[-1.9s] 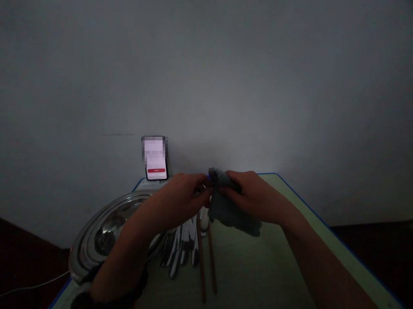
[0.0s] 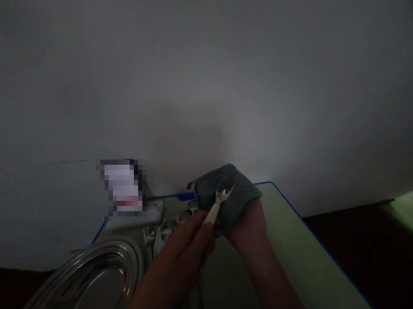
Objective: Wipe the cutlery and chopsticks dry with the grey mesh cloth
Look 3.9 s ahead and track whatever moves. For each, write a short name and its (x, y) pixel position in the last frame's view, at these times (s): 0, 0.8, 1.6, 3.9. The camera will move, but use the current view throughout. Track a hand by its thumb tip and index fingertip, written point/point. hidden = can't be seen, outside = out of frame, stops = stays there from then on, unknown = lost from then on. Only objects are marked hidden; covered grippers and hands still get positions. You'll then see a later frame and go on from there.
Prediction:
grey mesh cloth: (227, 196) (220, 186) (217, 191) (227, 209)
fork with white handle: (214, 212) (209, 211) (199, 212) hidden
left hand: (210, 224)/(215, 230) (201, 246)/(210, 220) (192, 230)/(194, 213) unknown
right hand: (230, 178)/(204, 178) (226, 177)/(219, 174) (219, 182)/(218, 178) (216, 215)/(214, 211)

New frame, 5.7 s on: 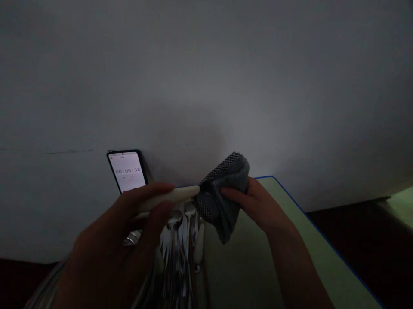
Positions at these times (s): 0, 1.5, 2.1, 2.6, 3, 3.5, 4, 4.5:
grey mesh cloth: (225, 193) (222, 192) (219, 215) (228, 237) (230, 242) (234, 253) (247, 248) (252, 243)
fork with white handle: (179, 195) (198, 210) (193, 207) (204, 213) (204, 222) (208, 226) (216, 228) (223, 222)
left hand: (169, 204)/(166, 189) (195, 217)/(190, 227) (188, 207)/(192, 204) (189, 203)/(187, 209) (196, 227)/(195, 238) (206, 233)/(202, 253) (187, 228)/(186, 243) (189, 229)/(192, 208)
right hand: (220, 191)/(213, 183) (231, 187)/(223, 177) (222, 203)/(209, 201) (214, 224)/(208, 220) (219, 233)/(220, 235) (218, 239)/(217, 243) (229, 242)/(225, 232) (234, 230)/(229, 226)

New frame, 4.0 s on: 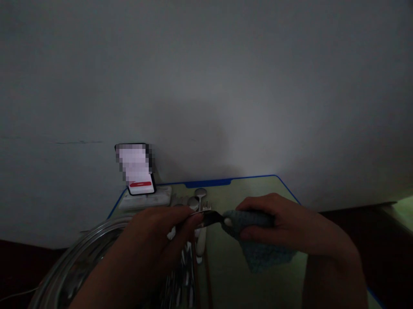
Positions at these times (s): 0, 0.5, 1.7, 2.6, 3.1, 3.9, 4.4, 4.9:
grey mesh cloth: (259, 243) (265, 239) (246, 246) (259, 246) (300, 302) (273, 261) (248, 239) (266, 261)
fork with white handle: (228, 221) (236, 216) (217, 219) (230, 214) (255, 270) (240, 233) (228, 212) (231, 223)
left hand: (199, 220)/(197, 236) (202, 221)/(205, 200) (218, 223)/(209, 239) (206, 219)/(202, 172) (240, 306)/(227, 250) (219, 231)/(217, 227) (227, 219)/(221, 221) (230, 232)/(227, 233)
right hand: (241, 236)/(235, 226) (247, 225)/(239, 221) (230, 236)/(230, 240) (242, 226)/(238, 228) outside/(252, 256) (256, 256)/(248, 242) (239, 237)/(244, 236) (237, 245)/(243, 246)

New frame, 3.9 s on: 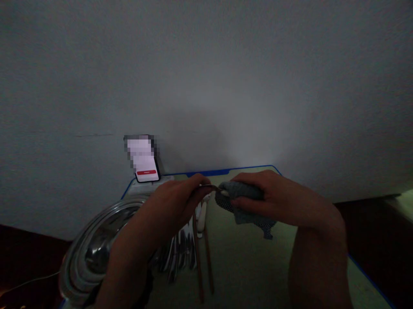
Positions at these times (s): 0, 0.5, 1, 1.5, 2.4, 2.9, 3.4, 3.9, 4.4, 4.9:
grey mesh cloth: (246, 208) (231, 199) (244, 214) (242, 218) (250, 212) (241, 213) (248, 219) (241, 218) (244, 208) (239, 217)
fork with white handle: (224, 193) (216, 181) (219, 189) (217, 194) (222, 193) (221, 192) (220, 190) (217, 196) (220, 188) (213, 197)
left hand: (208, 192)/(208, 193) (215, 186)/(212, 190) (218, 195)/(216, 199) (219, 190)/(217, 197) (212, 184)/(207, 184) (218, 185)/(216, 190) (222, 202)/(222, 175) (230, 219)/(227, 187) (203, 191)/(200, 171) (215, 206)/(214, 192)
right hand: (233, 203)/(230, 200) (224, 196)/(229, 199) (222, 202)/(229, 207) (225, 204)/(232, 210) (229, 204)/(239, 205) (221, 205)/(223, 202) (227, 198)/(225, 203) (222, 206)/(216, 200) (225, 201)/(230, 197) (217, 209)/(221, 204)

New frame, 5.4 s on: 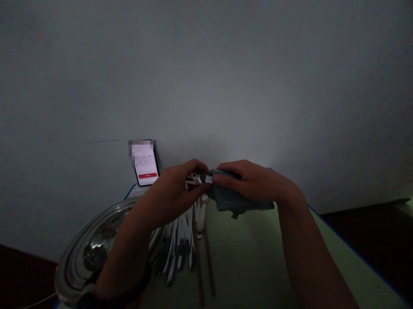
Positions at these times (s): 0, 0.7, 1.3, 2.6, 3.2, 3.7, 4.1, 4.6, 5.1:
grey mesh cloth: (234, 197) (235, 198) (235, 198) (221, 189) (234, 202) (244, 198) (244, 195) (241, 197) (241, 198)
fork with white handle: (209, 179) (205, 182) (207, 182) (202, 174) (207, 183) (214, 182) (218, 186) (214, 185) (214, 185)
left hand: (211, 185)/(208, 176) (212, 187)/(209, 179) (214, 187)/(210, 176) (200, 166)/(200, 171) (209, 179)/(200, 194) (197, 174)/(193, 186) (208, 178)/(194, 200) (212, 178)/(199, 199) (212, 177)/(202, 197)
right hand: (213, 181)/(217, 187) (212, 184)/(218, 189) (214, 184)/(218, 189) (213, 180)/(206, 184) (212, 191)/(220, 196) (224, 189)/(224, 193) (223, 185)/(227, 193) (220, 187)/(226, 194) (219, 187)/(225, 194)

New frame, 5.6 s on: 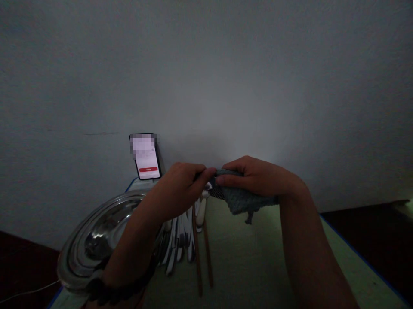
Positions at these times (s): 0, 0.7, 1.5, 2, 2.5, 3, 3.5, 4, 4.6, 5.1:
grey mesh cloth: (241, 195) (231, 166) (222, 176) (228, 159) (222, 187) (235, 192) (226, 190) (247, 192) (250, 188) (248, 194)
fork with white handle: (212, 181) (210, 170) (205, 168) (214, 174) (202, 176) (209, 180) (207, 178) (217, 177) (226, 176) (218, 174)
left hand: (216, 173)/(207, 191) (208, 165)/(202, 180) (204, 162)/(198, 178) (203, 166)/(197, 180) (206, 165)/(200, 182) (210, 171)/(202, 189) (213, 188)/(205, 203) (196, 171)/(184, 192) (208, 177)/(205, 174) (215, 179)/(212, 184)
right hand: (216, 183)/(224, 192) (228, 152)/(224, 155) (218, 172)/(209, 169) (227, 151)/(229, 159) (216, 184)/(206, 177) (217, 183)/(223, 188) (215, 182)/(216, 185) (223, 181)/(226, 187) (231, 171)/(228, 183) (224, 182)/(225, 190)

